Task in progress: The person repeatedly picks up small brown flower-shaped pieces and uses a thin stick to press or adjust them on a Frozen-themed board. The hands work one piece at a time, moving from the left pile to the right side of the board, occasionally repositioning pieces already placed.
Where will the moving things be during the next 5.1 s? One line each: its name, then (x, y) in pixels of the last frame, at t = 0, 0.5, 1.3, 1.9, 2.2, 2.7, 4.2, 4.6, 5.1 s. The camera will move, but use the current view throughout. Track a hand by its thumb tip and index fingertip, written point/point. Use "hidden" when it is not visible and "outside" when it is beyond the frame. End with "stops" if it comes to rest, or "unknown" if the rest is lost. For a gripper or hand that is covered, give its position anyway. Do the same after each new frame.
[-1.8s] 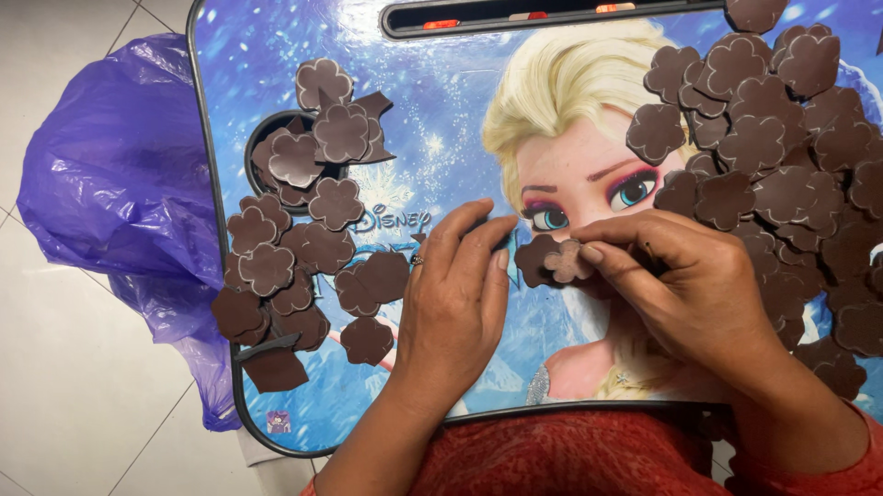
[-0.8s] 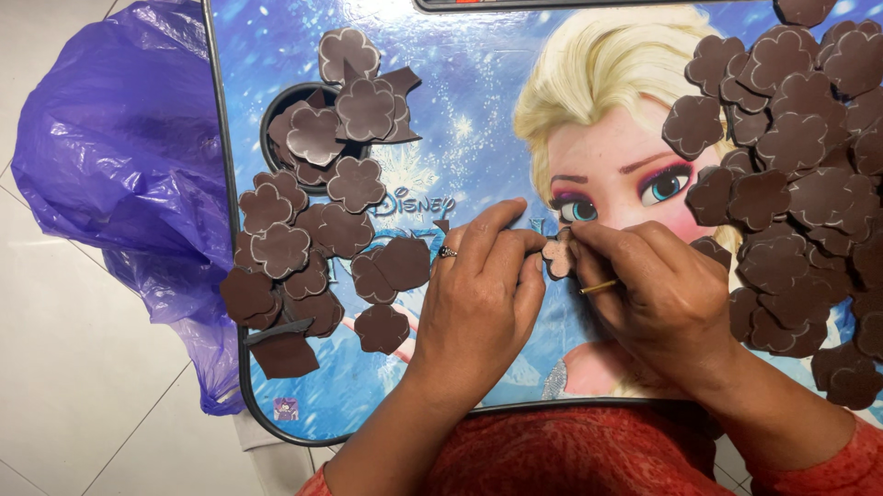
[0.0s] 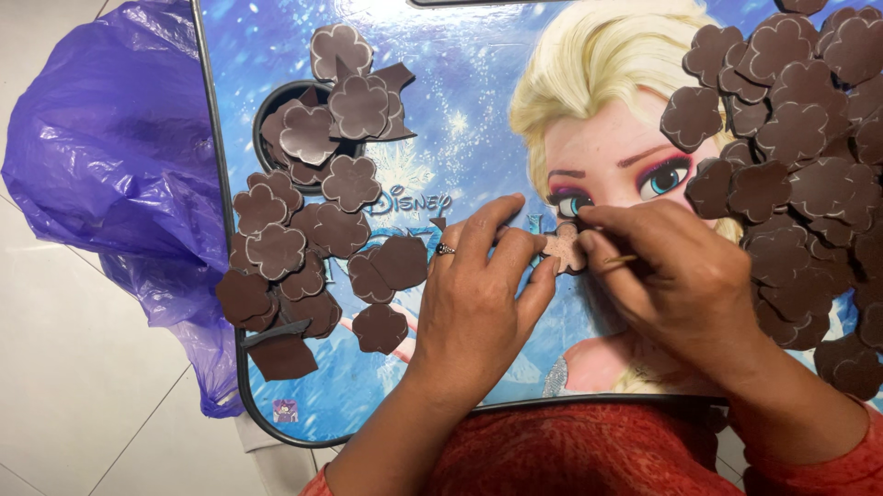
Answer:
thin gold stick: (617, 262) (637, 265) (635, 266) (636, 262) (635, 261) (644, 256) (640, 256) (640, 257) (807, 236)
left hand: (552, 264)/(533, 248) (549, 264)/(535, 251) (546, 267)/(535, 243) (554, 267)/(536, 242) (556, 269)/(537, 239) (556, 269)/(537, 239) (550, 259)/(540, 237) (550, 263)/(539, 239) (552, 291)/(566, 252)
right hand: (589, 237)/(592, 210) (597, 273)/(595, 228) (602, 268)/(589, 229) (606, 265)/(591, 228) (606, 263)/(594, 226) (600, 261)/(594, 226) (601, 256)/(595, 224) (601, 254)/(596, 222) (745, 222)/(693, 217)

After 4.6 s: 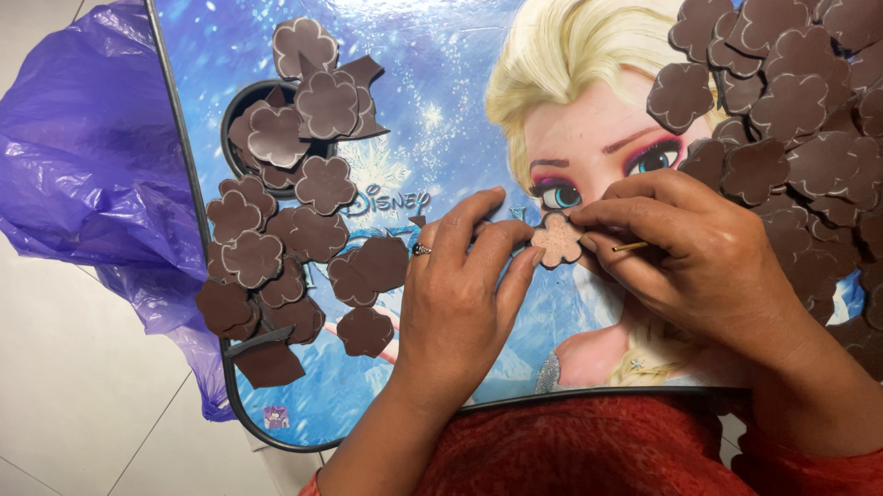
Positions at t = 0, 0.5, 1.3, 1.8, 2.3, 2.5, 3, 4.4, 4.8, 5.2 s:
thin gold stick: (629, 247) (800, 222) (650, 270) (612, 214) (604, 222) (602, 223) (603, 224) (603, 227) (600, 228) (706, 230)
left hand: (536, 257)/(523, 233) (540, 286)/(552, 245) (553, 314)/(550, 257) (554, 284)/(560, 240) (547, 271)/(536, 231) (539, 274)/(528, 225) (540, 273)/(529, 227) (539, 274)/(530, 227) (543, 287)/(559, 236) (548, 308)/(555, 245)
right hand: (590, 246)/(582, 213) (734, 209)/(681, 204) (612, 262)/(609, 250) (584, 266)/(589, 197) (580, 264)/(586, 207) (581, 270)/(584, 210) (582, 269)/(584, 209) (579, 269)/(584, 213) (579, 268)/(580, 216) (711, 221)/(675, 210)

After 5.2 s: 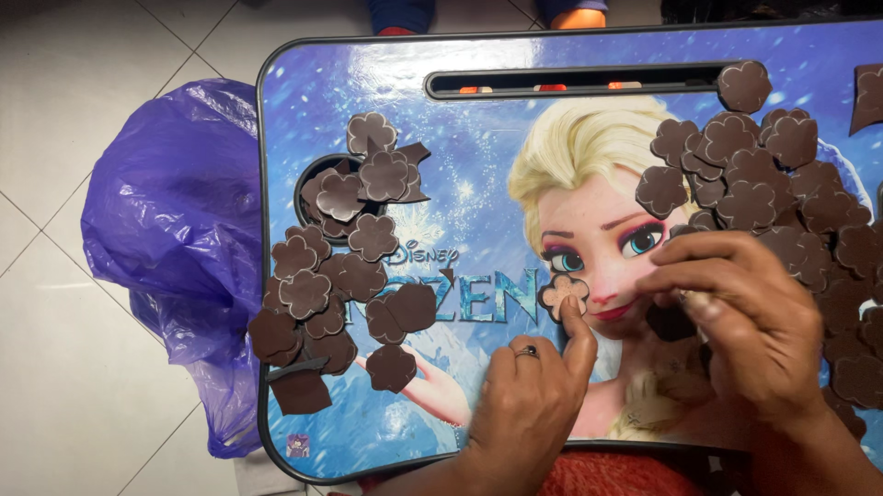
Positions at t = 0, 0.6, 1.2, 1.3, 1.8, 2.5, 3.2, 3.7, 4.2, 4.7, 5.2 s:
tan flower-shaped template: (566, 295) (568, 294) (566, 294) (564, 295) (532, 206) stops
thin gold stick: (684, 295) (619, 330) (647, 318) (655, 311) (630, 196) (573, 211) (572, 208) (577, 196) (579, 190) (577, 192) (584, 186)
brown flower-shaped piece: (564, 295) (567, 294) (565, 294) (562, 295) (531, 206) stops
left hand: (553, 358)/(560, 302) (555, 365)/(553, 349) (557, 350)/(554, 332) (557, 339)/(557, 303) (521, 249)/(532, 210) (520, 264)/(529, 229) (520, 263)/(527, 228) (515, 262)/(527, 226) (521, 263)/(525, 218) (522, 263)/(520, 224) (523, 266)/(529, 225)
right hand: (688, 288)/(659, 277) (585, 321)/(577, 310) (610, 308)/(600, 299) (631, 300)/(619, 293) (620, 197)/(590, 196) (548, 210)/(535, 203) (541, 209)/(534, 204) (547, 193)/(542, 192) (550, 190)/(545, 186) (545, 192)/(537, 192) (555, 185)/(550, 182)

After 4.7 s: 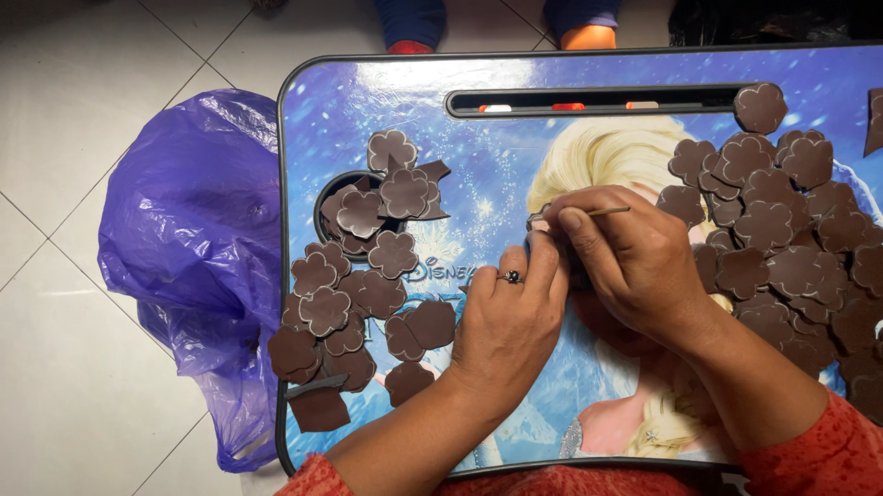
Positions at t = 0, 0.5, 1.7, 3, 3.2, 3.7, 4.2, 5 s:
tan flower-shaped template: (545, 220) (546, 221) (551, 221) (561, 223) stops
thin gold stick: (599, 212) (606, 206) (621, 194) (635, 205) (630, 207) (635, 200) (625, 215) (611, 229)
brown flower-shaped piece: (544, 220) (545, 221) (550, 221) (561, 225) (562, 225) (561, 225) (562, 225) hidden
left hand: (541, 280)/(539, 241) (540, 282)/(547, 242) (537, 279)/(554, 241) (539, 265)/(562, 216) (542, 263)/(562, 216) (535, 267)/(560, 216) (540, 265)/(561, 217) (533, 254)/(561, 225)
right hand: (568, 212)/(558, 212) (577, 205)/(571, 201) (591, 191)/(587, 189) (604, 206)/(603, 209) (600, 211)/(598, 213) (606, 201)/(604, 205) (596, 217)/(595, 216) (582, 233)/(577, 226)

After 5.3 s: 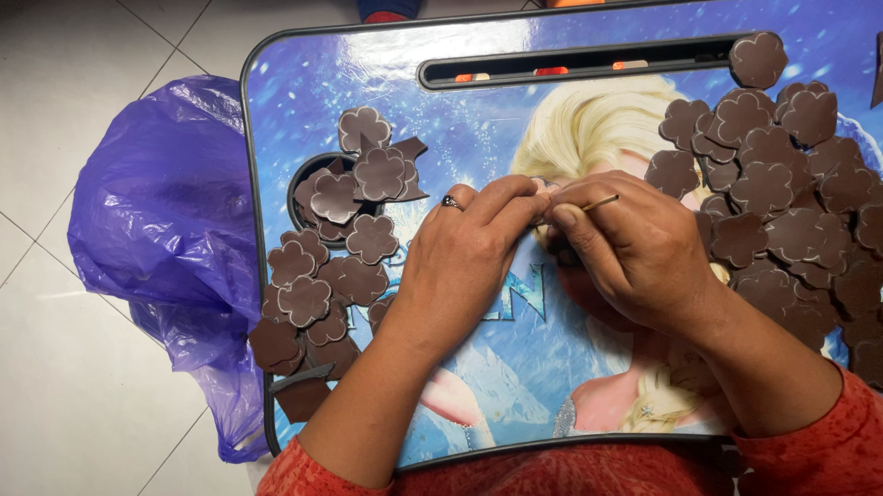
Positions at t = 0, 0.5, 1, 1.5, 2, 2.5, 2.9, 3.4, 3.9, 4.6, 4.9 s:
thin gold stick: (592, 205) (611, 185) (625, 176) (616, 176) (615, 178) (590, 215) (579, 219) (579, 223) (634, 190) (592, 214) (584, 224)
left hand: (521, 230)/(544, 198) (518, 234)/(542, 197) (538, 242)/(545, 192) (548, 257)/(546, 193) (552, 255)/(544, 196) (519, 272)/(521, 276) (520, 277)/(515, 285) (517, 279)/(510, 289) (531, 222)/(538, 201) (532, 213)/(537, 193) (532, 215)/(538, 192)
right hand: (562, 211)/(556, 204) (581, 191)/(580, 196) (592, 174)/(589, 182) (581, 173)/(576, 169) (577, 172)/(571, 169) (551, 212)/(548, 209) (546, 213)/(546, 210) (542, 219)/(545, 216) (594, 185)/(582, 192) (554, 212)/(554, 215) (548, 223)/(550, 218)

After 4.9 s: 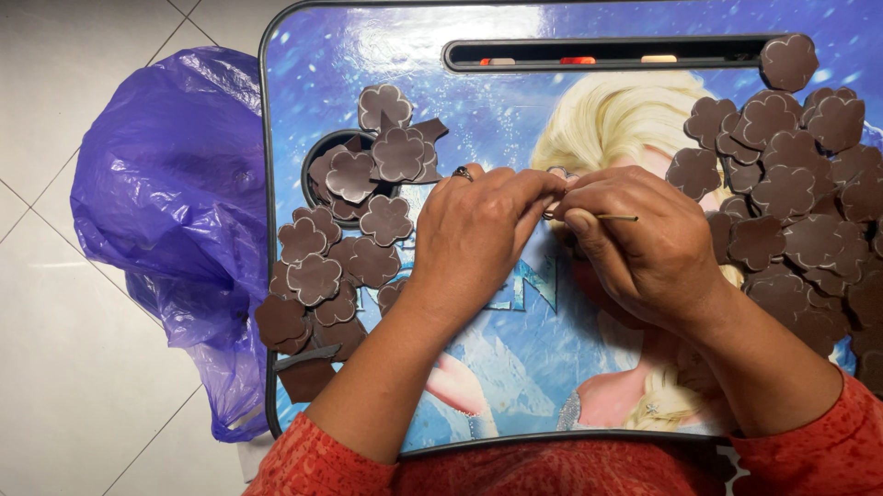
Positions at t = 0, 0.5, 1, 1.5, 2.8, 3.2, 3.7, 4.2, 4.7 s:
tan flower-shaped template: (557, 190) (558, 189) (559, 188) (544, 179) (559, 205) (566, 207) (568, 196) (564, 196) (587, 182)
thin gold stick: (606, 216) (613, 211) (676, 163) (601, 168) (793, 112) (622, 196) (619, 179) (612, 183) (651, 179)
brown flower-shaped piece: (557, 194) (558, 193) (558, 189) (552, 205) (793, 133) (781, 177) stops
brown flower-shaped piece: hidden hidden hidden hidden hidden hidden hidden (377, 128) (533, 198)
left hand: (551, 206)/(558, 183) (551, 203)/(558, 183) (566, 208)/(548, 151) (536, 172)/(518, 162) (549, 199)/(549, 178) (557, 204)/(552, 187) (415, 152)/(386, 129) (380, 127)/(368, 115) (511, 190)/(505, 165)
right hand: (569, 213)/(571, 208) (575, 207)/(576, 207) (662, 165)/(636, 167) (609, 178)/(586, 160) (764, 134)/(773, 115) (593, 200)/(592, 176) (587, 196)/(600, 178) (583, 198)/(595, 179) (612, 179)/(613, 162)

